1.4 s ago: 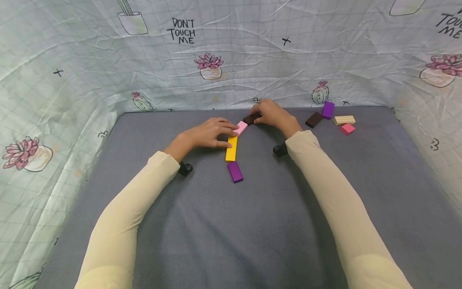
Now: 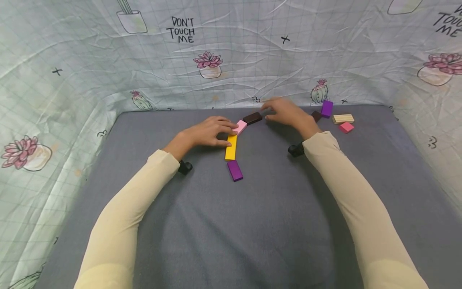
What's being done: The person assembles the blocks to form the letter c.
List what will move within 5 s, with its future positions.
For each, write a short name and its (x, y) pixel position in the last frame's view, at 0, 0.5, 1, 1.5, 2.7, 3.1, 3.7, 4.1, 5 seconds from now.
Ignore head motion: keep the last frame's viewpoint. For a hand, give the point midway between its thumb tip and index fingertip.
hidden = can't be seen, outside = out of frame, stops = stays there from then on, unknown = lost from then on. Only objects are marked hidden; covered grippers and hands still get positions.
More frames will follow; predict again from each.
dark brown block: (315, 116) (315, 116) (315, 119) (314, 119) (307, 132) (304, 142) (296, 154) (286, 164) (269, 173)
right hand: (263, 114) (305, 113) (310, 122) (309, 121) (307, 136) (304, 145) (296, 158) (284, 167) (274, 180)

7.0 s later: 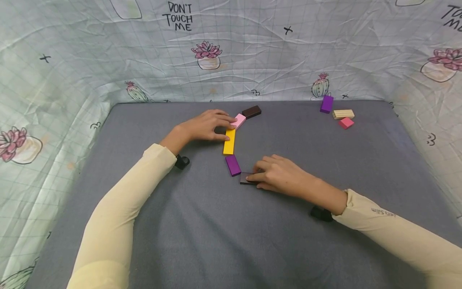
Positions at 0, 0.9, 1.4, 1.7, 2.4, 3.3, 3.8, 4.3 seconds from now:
right hand: (252, 184) (252, 184) (252, 183) (252, 183) (252, 182) (276, 168) (312, 135) (336, 110)

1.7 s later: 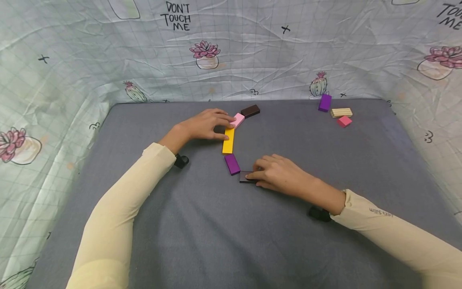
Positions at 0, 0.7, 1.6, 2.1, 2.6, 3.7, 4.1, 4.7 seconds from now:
light wooden block: (341, 112) (341, 112) (341, 112) (341, 112) (341, 112) (335, 114) (330, 116) (313, 109)
right hand: (250, 182) (251, 181) (275, 166) (310, 133) (334, 109) (331, 113) (329, 116) (311, 111)

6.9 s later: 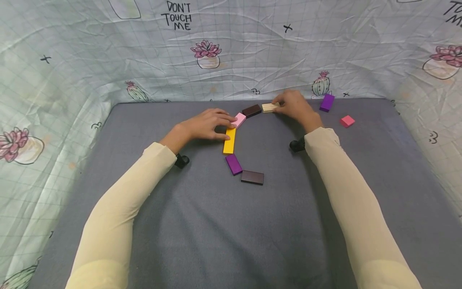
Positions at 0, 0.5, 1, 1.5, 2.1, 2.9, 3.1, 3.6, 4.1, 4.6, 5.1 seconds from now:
right hand: (272, 107) (270, 106) (270, 107) (269, 106) (267, 107) (259, 109) (258, 109) (264, 106) (266, 108) (297, 107) (324, 107)

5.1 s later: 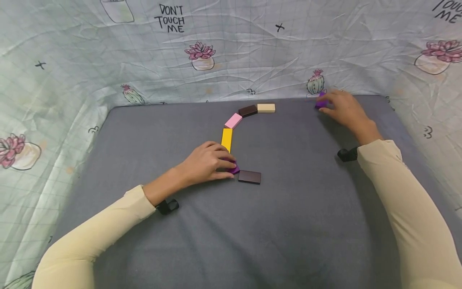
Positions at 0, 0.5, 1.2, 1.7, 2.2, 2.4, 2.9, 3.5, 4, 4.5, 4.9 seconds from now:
purple block: (321, 100) (321, 100) (321, 101) (322, 101) (322, 102) (321, 102) (320, 108) (319, 109) (316, 115) (307, 128) (291, 152)
left hand: (233, 174) (238, 175) (243, 180) (238, 180) (241, 181) stops
right hand: (319, 105) (319, 105) (322, 103) (325, 102) (321, 103) (321, 103) (319, 108) (317, 110) (313, 118) (306, 132) (289, 155)

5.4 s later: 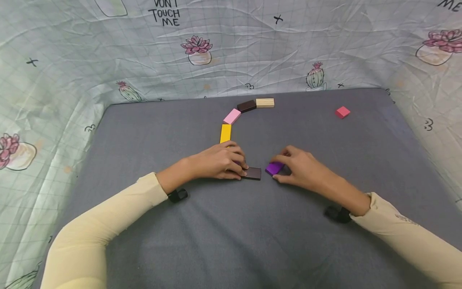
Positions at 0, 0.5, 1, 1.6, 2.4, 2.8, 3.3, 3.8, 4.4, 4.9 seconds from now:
right hand: (272, 171) (269, 172) (275, 173) (274, 175) (277, 177) (277, 176) (307, 135) (348, 112) (347, 114) (342, 114)

